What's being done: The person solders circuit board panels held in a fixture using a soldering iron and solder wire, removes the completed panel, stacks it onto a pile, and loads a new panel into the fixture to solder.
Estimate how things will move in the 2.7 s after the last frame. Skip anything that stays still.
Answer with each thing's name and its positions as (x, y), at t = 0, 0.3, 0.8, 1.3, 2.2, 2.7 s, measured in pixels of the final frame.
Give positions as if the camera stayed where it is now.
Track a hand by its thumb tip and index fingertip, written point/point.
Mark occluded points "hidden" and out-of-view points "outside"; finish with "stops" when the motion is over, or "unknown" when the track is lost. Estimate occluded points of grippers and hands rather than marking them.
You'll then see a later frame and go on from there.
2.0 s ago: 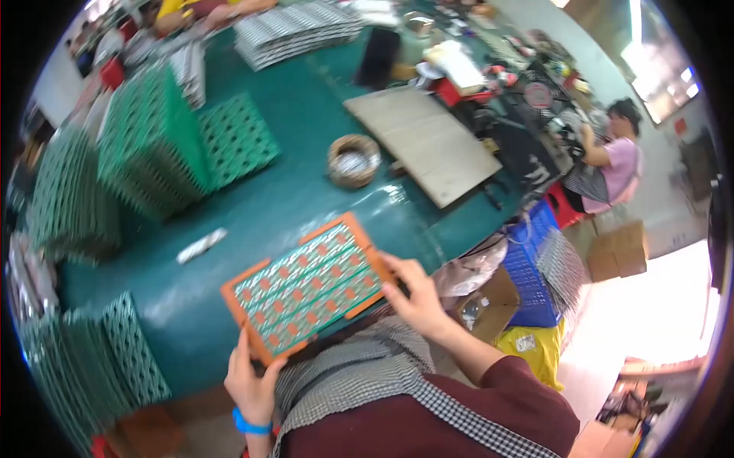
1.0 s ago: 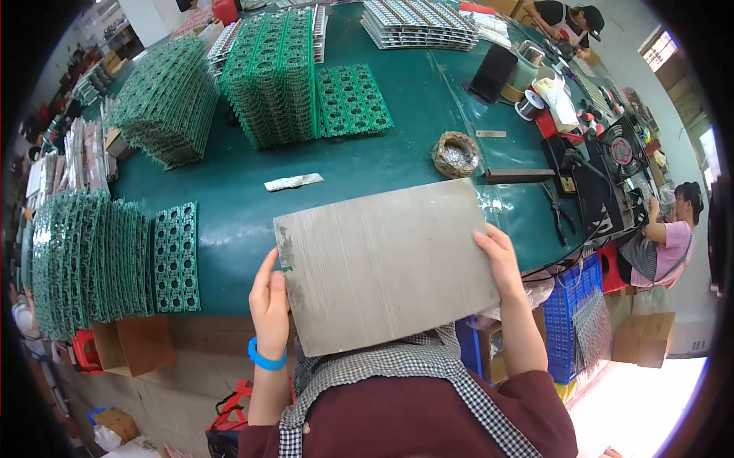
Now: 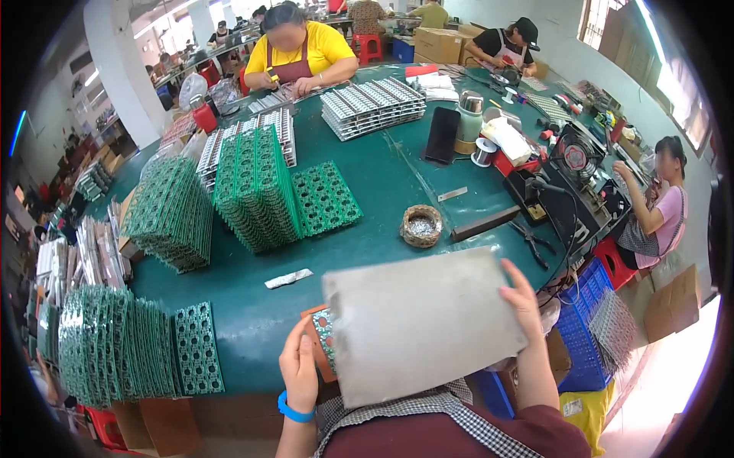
orange fixture with green circuit board panel: (322, 339) (373, 325) stops
flat gray wooden board: (422, 324) (492, 239) (486, 215) stops
soldering iron: hidden hidden hidden (580, 199) (471, 296) (463, 299)
left hand: (302, 337)/(301, 318) (256, 353)/(267, 340) (263, 357)/(276, 357) (231, 373)/(233, 372) (398, 300)/(400, 290) (399, 303)/(401, 292)
right hand: (501, 288)/(503, 259) (550, 272)/(549, 260) (529, 240)/(539, 235) (565, 176)/(564, 189) (468, 288)/(467, 288) (456, 296)/(455, 292)

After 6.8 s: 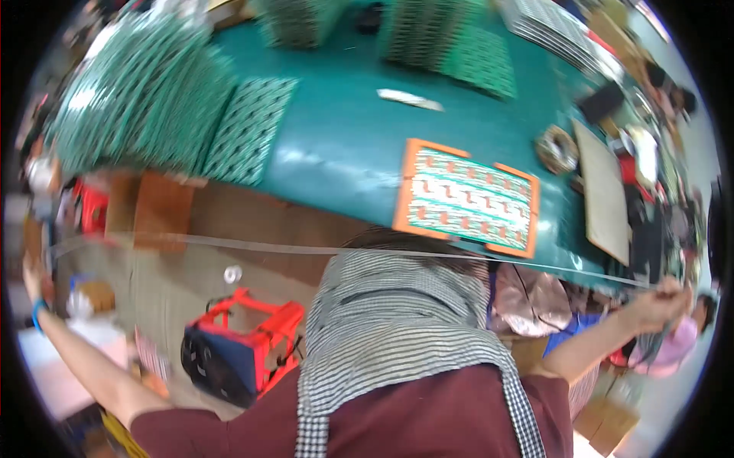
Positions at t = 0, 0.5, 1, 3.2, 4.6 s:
soldering iron: (663, 311) (526, 280) (588, 278) (558, 269) (550, 296)
thin solder wire: (344, 251) (498, 274) hidden (518, 218) (508, 245)
left hand: (81, 89)/(95, 93) (499, 295)/(509, 265) (357, 165)/(360, 162) (503, 227)/(515, 217) (495, 249)/(505, 241)
right hand: (682, 292)/(680, 287) (501, 281)/(509, 277) (598, 289)/(579, 266) (551, 263)/(554, 255) (548, 289)/(546, 286)

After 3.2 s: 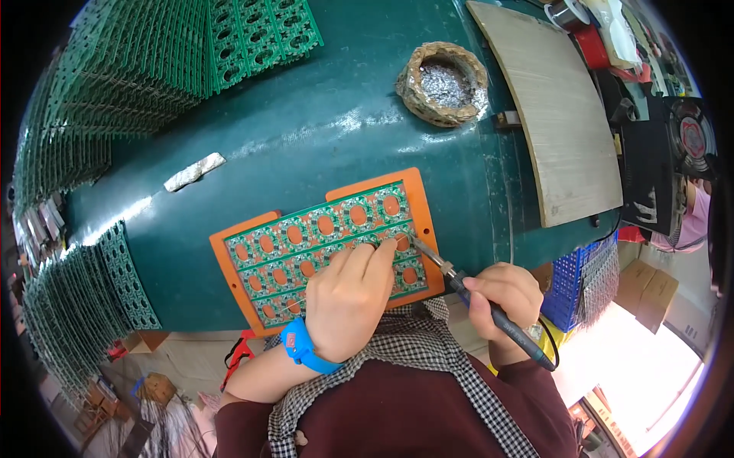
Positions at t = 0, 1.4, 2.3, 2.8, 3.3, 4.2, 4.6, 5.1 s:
soldering iron: (479, 300) (475, 331) (468, 302) (467, 275) (471, 271) (449, 272) (455, 276) (469, 310)
thin solder wire: (399, 238) (395, 282) (392, 251) (381, 217) (382, 217) (364, 208) (370, 206) (376, 248)
left hand: (378, 263)/(390, 244) (379, 294)/(386, 284) (371, 266)/(380, 252) (362, 236)/(367, 221) (363, 234)/(368, 221) (346, 231)/(356, 213) (351, 240)/(356, 222) (354, 265)/(362, 253)
right hand: (468, 288)/(469, 281) (471, 322)/(469, 318) (462, 292)/(460, 285) (461, 262)/(461, 258) (463, 257)/(464, 253) (436, 261)/(436, 251) (440, 265)/(442, 252) (461, 294)/(457, 285)

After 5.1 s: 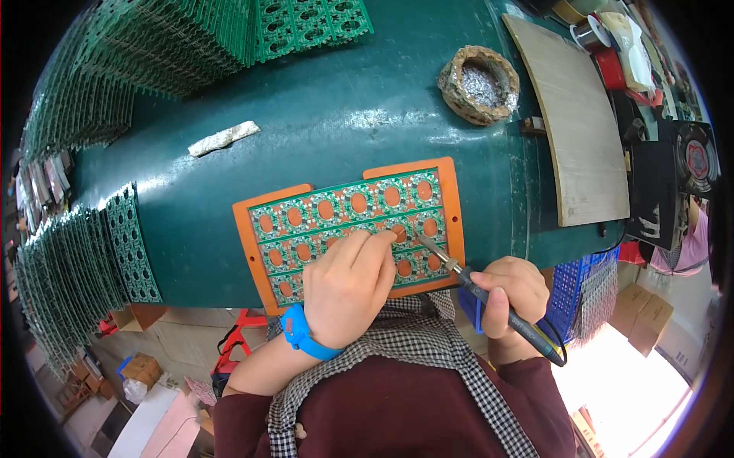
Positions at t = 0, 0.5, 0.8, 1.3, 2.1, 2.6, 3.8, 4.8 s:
soldering iron: (489, 299) (474, 296) (483, 319) (479, 327) (474, 324) (465, 300) (464, 264) (446, 271)
thin solder wire: (403, 232) (402, 228) (404, 261) (396, 266) (387, 265) (383, 242) (376, 209) (365, 202)
left hand: (379, 248)/(389, 236) (379, 256)/(387, 238) (387, 274)/(394, 265) (377, 279)/(384, 270) (369, 277)/(371, 270) (367, 253)/(372, 245) (361, 223)/(364, 211) (351, 225)/(353, 206)
right hand: (481, 282)/(478, 274) (471, 286)/(467, 278) (484, 309)/(480, 304) (480, 321)/(475, 315) (476, 312)/(468, 308) (461, 287)/(457, 279) (461, 256)/(459, 248) (443, 261)/(440, 249)

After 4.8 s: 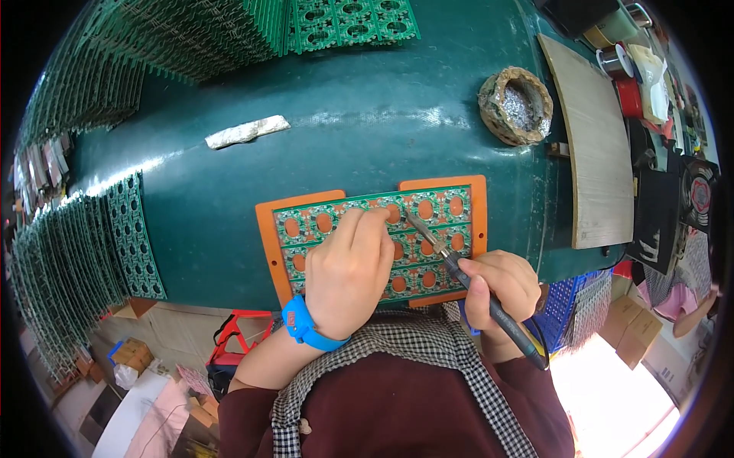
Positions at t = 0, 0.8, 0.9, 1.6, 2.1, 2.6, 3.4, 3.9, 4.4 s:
soldering iron: (473, 286) (469, 314) (468, 316) (474, 331) (465, 344) (453, 349) (469, 330) (457, 319) (462, 293)
thin solder wire: (396, 211) (399, 242) (398, 243) (402, 263) (402, 277) (390, 284) (379, 263) (385, 255) (379, 222)
left hand: (379, 233)/(385, 215) (378, 260)/(389, 247) (378, 261)/(389, 248) (377, 274)/(385, 263) (379, 289)/(388, 279) (374, 292)/(376, 287) (357, 274)/(361, 266) (367, 267)/(371, 259) (361, 241)/(362, 228)
right hand: (471, 276)/(468, 264) (468, 300)/(463, 292) (467, 303)/(462, 293) (475, 319)/(471, 311) (468, 337)/(463, 327) (451, 335)/(446, 330) (468, 320)/(467, 312) (456, 310)/(452, 300) (459, 281)/(457, 272)

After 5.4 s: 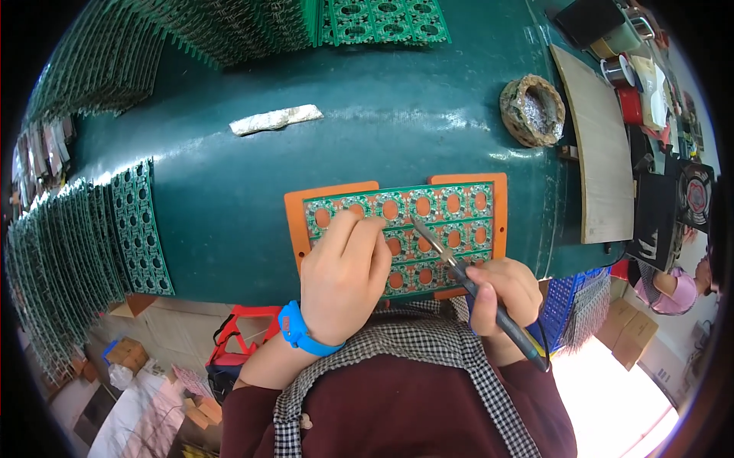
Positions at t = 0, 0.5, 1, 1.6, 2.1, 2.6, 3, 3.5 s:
soldering iron: (477, 292) (465, 316) (462, 317) (470, 343) (462, 342) (453, 344) (454, 320) (460, 301)
thin solder wire: (396, 221) (395, 242) (395, 242) (395, 270) (400, 273) (386, 282) (379, 250) (370, 226)
left hand: (378, 240)/(382, 222) (373, 258)/(382, 247) (375, 259)/(384, 247) (376, 287)/(382, 274) (375, 287)/(385, 277) (363, 291)/(371, 285) (365, 265)/(365, 259) (352, 240)/(355, 232)
right hand: (473, 280)/(472, 272) (462, 302)/(458, 295) (457, 301)/(458, 292) (469, 329)/(463, 320) (458, 328)/(455, 320) (450, 329)/(444, 322) (449, 307)/(449, 298) (456, 288)/(456, 277)

